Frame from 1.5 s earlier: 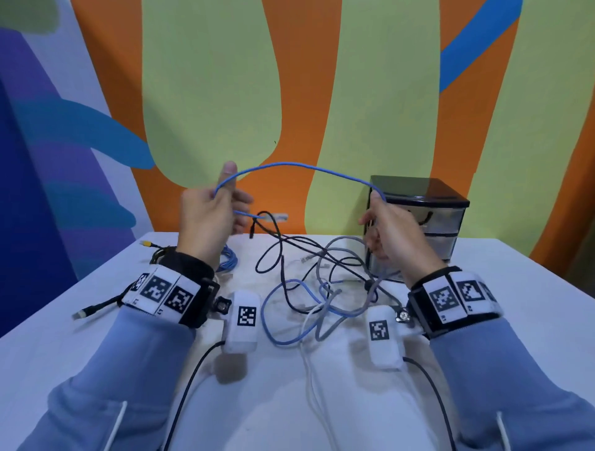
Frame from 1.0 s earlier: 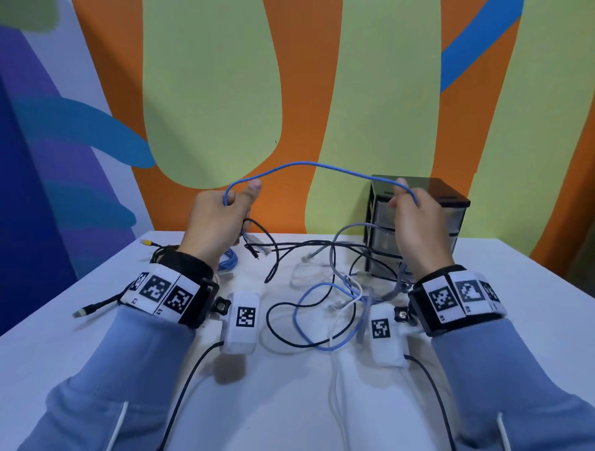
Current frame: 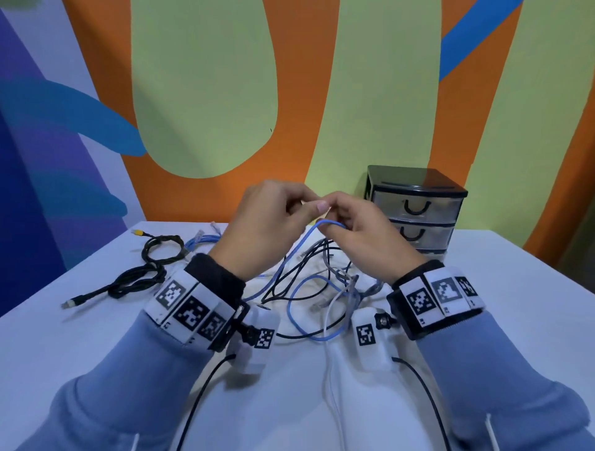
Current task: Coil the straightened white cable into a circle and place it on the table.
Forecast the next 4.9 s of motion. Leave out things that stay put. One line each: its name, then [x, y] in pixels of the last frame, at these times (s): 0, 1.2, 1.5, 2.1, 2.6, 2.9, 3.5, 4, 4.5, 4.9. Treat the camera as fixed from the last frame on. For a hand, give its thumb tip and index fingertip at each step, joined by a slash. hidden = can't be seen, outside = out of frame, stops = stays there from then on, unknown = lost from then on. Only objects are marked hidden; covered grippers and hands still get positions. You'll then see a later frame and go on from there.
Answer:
blue network cable: [311, 229] [299, 192] [327, 204] [312, 221] [305, 245] [302, 204] [278, 223] [353, 199] [331, 227] [317, 182]
tangle of black, grey and white cables: [324, 279] [314, 263] [323, 254] [319, 238] [317, 256] [323, 250] [337, 252] [340, 251] [331, 269] [326, 271]
left hand: [327, 204]/[326, 208] [252, 166]/[245, 150] [347, 237]/[316, 246] [307, 226]/[317, 231] [326, 215]/[323, 216] [282, 212]/[285, 210] [257, 200]/[266, 196] [313, 242]/[320, 240] [319, 220]/[323, 221] [288, 165]/[286, 173]
right hand: [320, 219]/[311, 212] [324, 212]/[330, 230] [342, 210]/[349, 232] [338, 209]/[339, 195] [327, 228]/[321, 221] [352, 212]/[343, 211] [362, 191]/[356, 204] [350, 208]/[337, 191] [312, 223]/[331, 208] [319, 246]/[320, 238]

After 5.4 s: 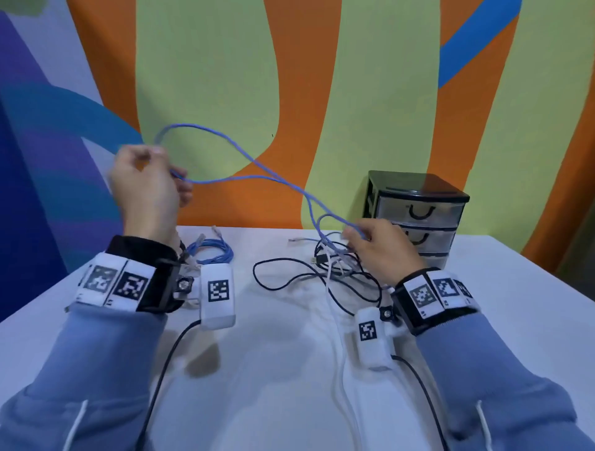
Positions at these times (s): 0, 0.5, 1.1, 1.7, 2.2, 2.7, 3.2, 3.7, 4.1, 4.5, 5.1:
blue network cable: [270, 177] [324, 217] [268, 178] [269, 182] [330, 225] [262, 199] [298, 172] [330, 212] [326, 200] [333, 168] [306, 158]
tangle of black, grey and white cables: [337, 270] [340, 278] [337, 278] [345, 273] [350, 271] [350, 271] [353, 271] [348, 275] [350, 274] [354, 271] [355, 272]
left hand: [159, 153]/[162, 153] [330, 226]/[328, 199] [167, 125]/[186, 150] [170, 166]/[194, 167] [315, 237]/[326, 218] [270, 154]/[281, 169] [290, 168]/[290, 172] [319, 202]/[321, 202] [304, 195]/[311, 198] [300, 201]/[309, 203] [265, 140]/[273, 122]
right hand: [347, 228]/[348, 247] [337, 229]/[335, 240] [346, 243]/[345, 247] [362, 230]/[351, 204] [353, 195]/[345, 202] [350, 216]/[347, 224] [366, 192]/[377, 221] [340, 192]/[320, 195] [338, 188]/[321, 180] [363, 174]/[356, 151] [344, 198]/[329, 194]

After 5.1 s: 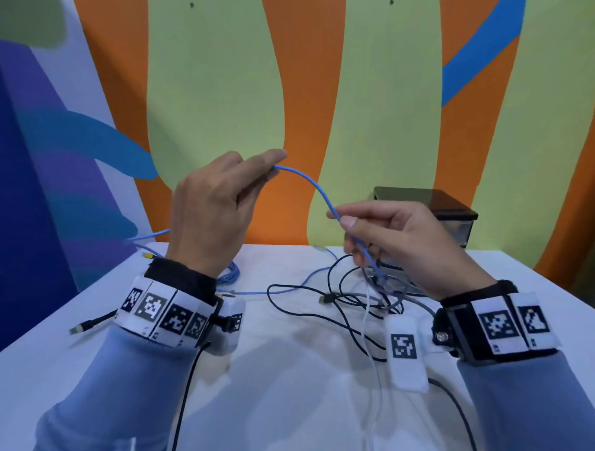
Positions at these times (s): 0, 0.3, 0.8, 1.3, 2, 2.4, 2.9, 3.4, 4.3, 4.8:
blue network cable: [311, 181] [350, 197] [333, 179] [344, 186] [357, 258] [326, 208] [377, 226] [332, 223] [373, 234] [342, 237]
tangle of black, grey and white cables: [363, 296] [358, 301] [360, 300] [361, 300] [367, 307] [356, 305] [359, 303] [354, 309] stops
left hand: [271, 165]/[279, 147] [320, 189]/[332, 168] [290, 194]/[295, 193] [308, 213]/[312, 206] [377, 276]/[350, 291] [290, 183]/[275, 191] [351, 267]/[349, 268] [312, 205]/[290, 207] [351, 254]/[347, 259] [319, 235]/[328, 226]
right hand: [350, 221]/[335, 217] [344, 201]/[329, 224] [376, 208]/[342, 207] [364, 207]/[338, 194] [366, 198]/[354, 181] [347, 202]/[342, 233] [395, 186]/[379, 175] [335, 224]/[312, 234] [378, 197]/[366, 188] [335, 223]/[327, 241]

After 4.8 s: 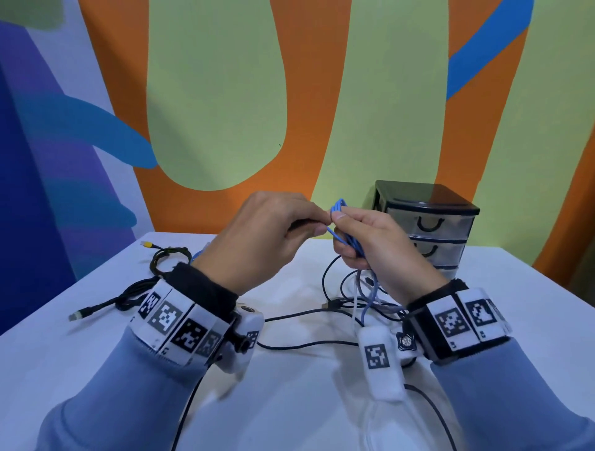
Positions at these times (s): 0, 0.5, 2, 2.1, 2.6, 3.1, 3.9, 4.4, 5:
blue network cable: [344, 228] [340, 240] [338, 229] [334, 229] [306, 213] [309, 219] [329, 224] [317, 219] [317, 232]
left hand: [320, 226]/[329, 217] [317, 203]/[323, 203] [323, 202]/[335, 205] [316, 203]/[324, 222] [282, 175]/[281, 199] [291, 181]/[286, 215] [311, 189]/[314, 213] [292, 173]/[302, 196] [304, 184]/[305, 208]
right hand: [337, 214]/[328, 232] [344, 223]/[357, 242] [350, 199]/[328, 201] [349, 206]/[329, 203] [340, 211]/[327, 221] [320, 228]/[308, 226] [330, 227]/[325, 212] [338, 221]/[314, 206] [323, 224]/[309, 213]

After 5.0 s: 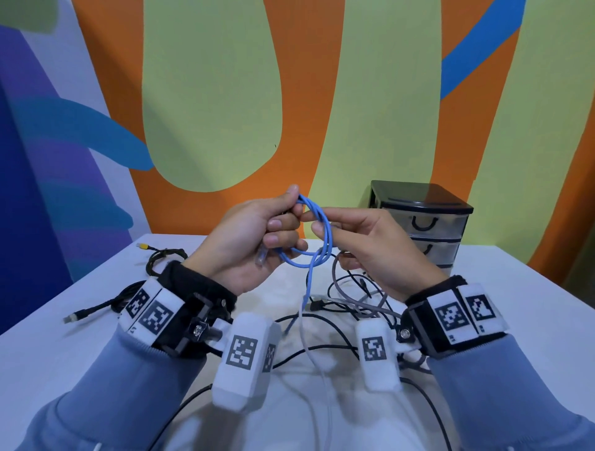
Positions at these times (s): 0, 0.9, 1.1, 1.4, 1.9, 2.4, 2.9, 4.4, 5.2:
blue network cable: [311, 232] [303, 211] [306, 210] [303, 213] [295, 220] [295, 204] [281, 196] [351, 201] [352, 219]
tangle of black, grey and white cables: [344, 302] [313, 302] stops
left hand: [297, 185]/[299, 209] [278, 167]/[286, 189] [276, 166]/[284, 188] [277, 168]/[283, 191] [284, 172]/[282, 202] [258, 170]/[271, 191] [248, 157]/[258, 181] [310, 194]/[313, 198] [279, 204]/[309, 204]
right hand: [316, 224]/[303, 213] [335, 203]/[337, 220] [336, 194]/[333, 211] [335, 191]/[331, 209] [318, 204]/[321, 221] [354, 182]/[341, 194] [345, 195]/[330, 203] [380, 198]/[381, 184] [388, 185]/[385, 211]

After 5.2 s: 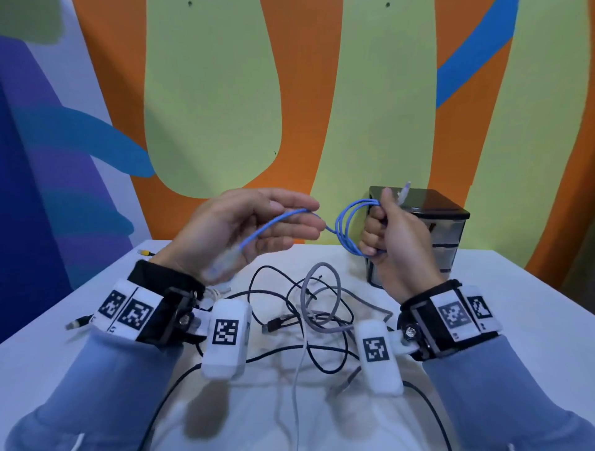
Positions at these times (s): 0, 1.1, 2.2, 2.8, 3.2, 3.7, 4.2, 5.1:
blue network cable: [351, 226] [310, 234] [298, 242] [311, 226] [330, 233] [330, 244] [310, 226] [319, 224]
left hand: [280, 211]/[309, 211] [313, 240]/[320, 227] [301, 219]/[317, 221] [259, 200]/[263, 196] [299, 209]/[302, 199] [317, 257]/[322, 245] [310, 226]/[292, 193] [293, 216]/[303, 224]
right hand: [386, 191]/[383, 217] [321, 210]/[303, 224] [320, 210]/[306, 227] [335, 210]/[324, 205] [347, 213]/[333, 211] [316, 230]/[311, 221] [324, 209]/[312, 209] [336, 204]/[343, 212]

